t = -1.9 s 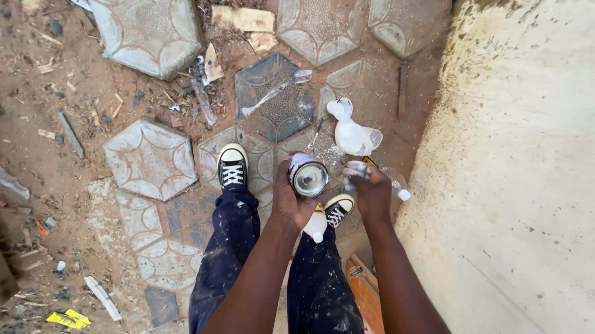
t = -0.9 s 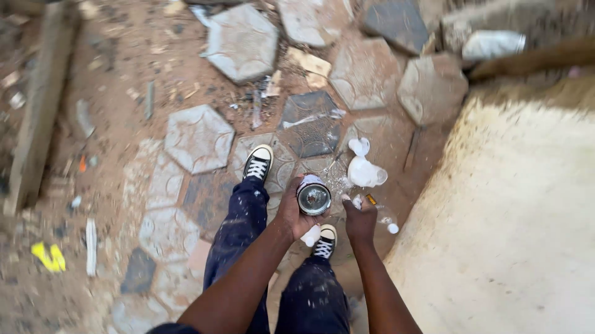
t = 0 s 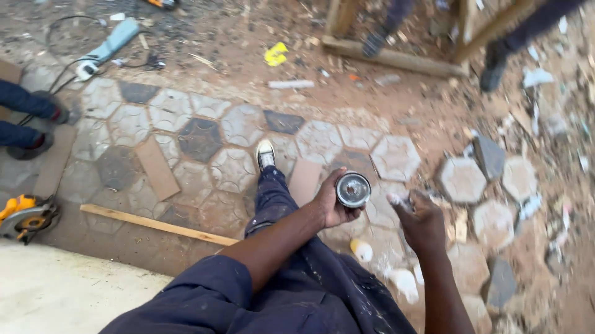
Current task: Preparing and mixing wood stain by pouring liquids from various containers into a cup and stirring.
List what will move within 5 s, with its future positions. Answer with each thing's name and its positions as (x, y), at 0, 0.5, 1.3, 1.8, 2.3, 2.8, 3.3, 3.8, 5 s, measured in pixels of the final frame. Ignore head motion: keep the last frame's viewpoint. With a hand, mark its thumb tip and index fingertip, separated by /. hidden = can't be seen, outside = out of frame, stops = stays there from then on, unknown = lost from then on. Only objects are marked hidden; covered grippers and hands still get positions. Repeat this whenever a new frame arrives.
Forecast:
small tin of brown wood stain: (352, 190) (209, 56) outside outside outside outside outside outside outside
round metal tin lid: (353, 190) (209, 55) outside outside outside outside outside outside outside
left hand: (347, 172)/(358, 187) (205, 47)/(216, 61) outside outside outside outside outside outside outside
right hand: (393, 198)/(404, 199) (190, 69)/(199, 30) outside outside outside outside outside outside outside

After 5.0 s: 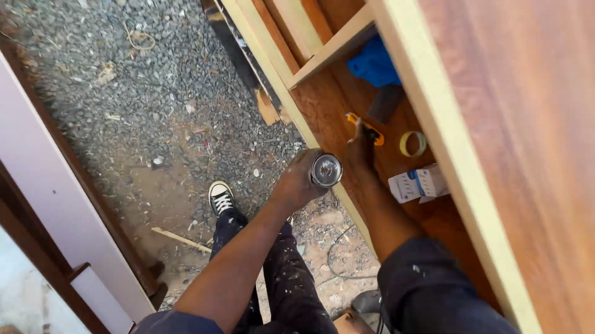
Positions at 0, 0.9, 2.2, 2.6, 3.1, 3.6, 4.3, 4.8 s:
small tin of brown wood stain: (325, 171) (350, 246) outside outside outside outside outside outside
round metal tin lid: (326, 170) (350, 245) outside outside outside outside outside outside
orange utility knife: (366, 129) (417, 293) hidden outside outside outside outside outside
left hand: (326, 190)/(323, 154) (382, 271)/(335, 208) outside outside outside outside outside outside
right hand: (356, 140)/(359, 120) (387, 262)/(376, 288) outside outside outside outside outside outside

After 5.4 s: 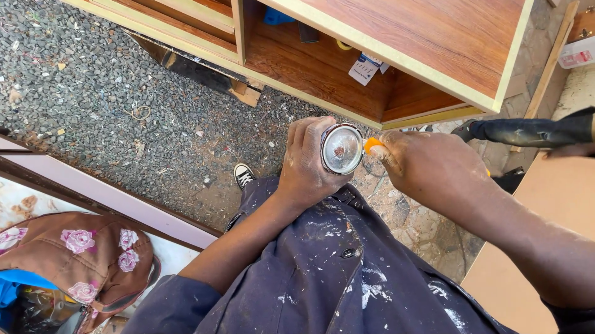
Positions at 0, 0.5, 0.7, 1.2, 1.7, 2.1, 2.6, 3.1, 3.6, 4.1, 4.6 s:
small tin of brown wood stain: (341, 150) (338, 156) (339, 156) (340, 145) (348, 139) (345, 137) (345, 127) (346, 124) (348, 125) (354, 121) (344, 115)
round metal tin lid: (342, 149) (339, 155) (339, 156) (342, 144) (349, 138) (347, 135) (346, 126) (347, 123) (349, 124) (356, 119) (344, 114)
orange utility knife: (376, 146) (378, 161) (381, 163) (383, 158) (382, 151) (383, 165) (386, 170) (386, 164) (383, 167) (386, 181) (382, 131)
left hand: (359, 165)/(332, 121) (355, 169)/(331, 130) (355, 170)/(331, 131) (356, 158)/(330, 119) (362, 153)/(337, 112) (362, 152)/(334, 109) (361, 140)/(335, 95) (362, 138)/(338, 95) (362, 135)/(341, 95) (372, 137)/(343, 93) (368, 129)/(335, 88)
right hand: (392, 157)/(399, 166) (373, 159)/(390, 183) (379, 157)/(397, 188) (376, 155)/(395, 185) (399, 160)/(391, 159) (375, 153)/(400, 180) (378, 149)/(380, 173) (380, 144)/(381, 168) (381, 147)/(380, 172) (372, 146)/(367, 166) (381, 138)/(377, 148)

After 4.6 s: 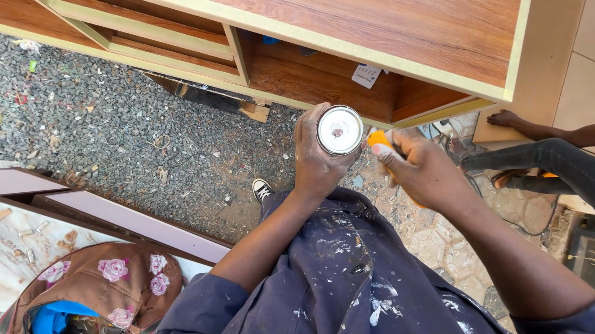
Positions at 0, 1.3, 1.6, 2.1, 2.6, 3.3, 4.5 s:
small tin of brown wood stain: (339, 132) (330, 131) (332, 136) (343, 139) (386, 114) (381, 75) (375, 83)
round metal tin lid: (339, 130) (370, 117) (379, 126) (388, 137) (431, 121) (433, 64) (413, 74)
orange utility knife: (380, 142) (423, 140) (427, 151) (425, 165) (467, 151) (469, 77) (444, 86)
left hand: (365, 142)/(326, 106) (355, 144)/(321, 106) (355, 154)/(325, 110) (365, 159)/(340, 113) (405, 139)/(388, 92) (412, 86)/(370, 60) (404, 90)/(364, 68)
right hand: (378, 150)/(378, 160) (393, 124)/(402, 126) (398, 138)/(419, 136) (411, 158)/(424, 157) (448, 139)/(461, 138) (449, 70)/(457, 70) (429, 88)/(438, 78)

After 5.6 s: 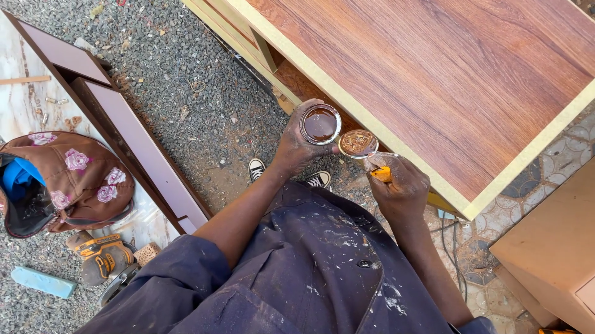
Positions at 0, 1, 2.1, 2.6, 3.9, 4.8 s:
small tin of brown wood stain: (320, 124) (305, 130) (300, 143) (334, 185) (569, 285) outside
round metal tin lid: (358, 144) (345, 150) (326, 174) (361, 213) (584, 283) outside
orange utility knife: (382, 173) (367, 184) (350, 211) (348, 257) outside outside
left hand: (342, 149)/(318, 101) (328, 154)/(304, 110) (305, 171)/(303, 123) (326, 214)/(351, 167) (559, 317)/(587, 269) outside
right hand: (367, 162)/(377, 161) (355, 170)/(362, 169) (335, 191)/(347, 194) (362, 231)/(367, 234) outside outside

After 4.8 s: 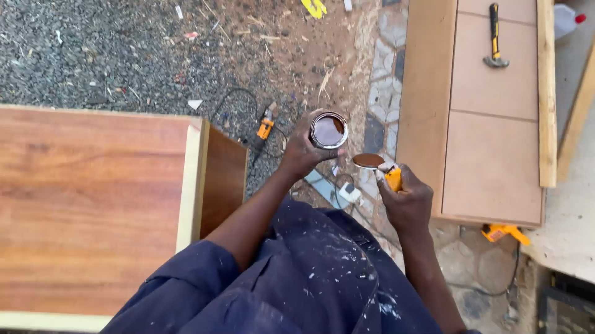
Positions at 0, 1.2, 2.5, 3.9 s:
small tin of brown wood stain: (328, 131) outside outside outside
round metal tin lid: (368, 161) outside outside outside
orange utility knife: (393, 178) outside outside outside
left hand: (345, 155)/(326, 115) outside outside outside
right hand: (382, 175)/(392, 177) outside outside outside

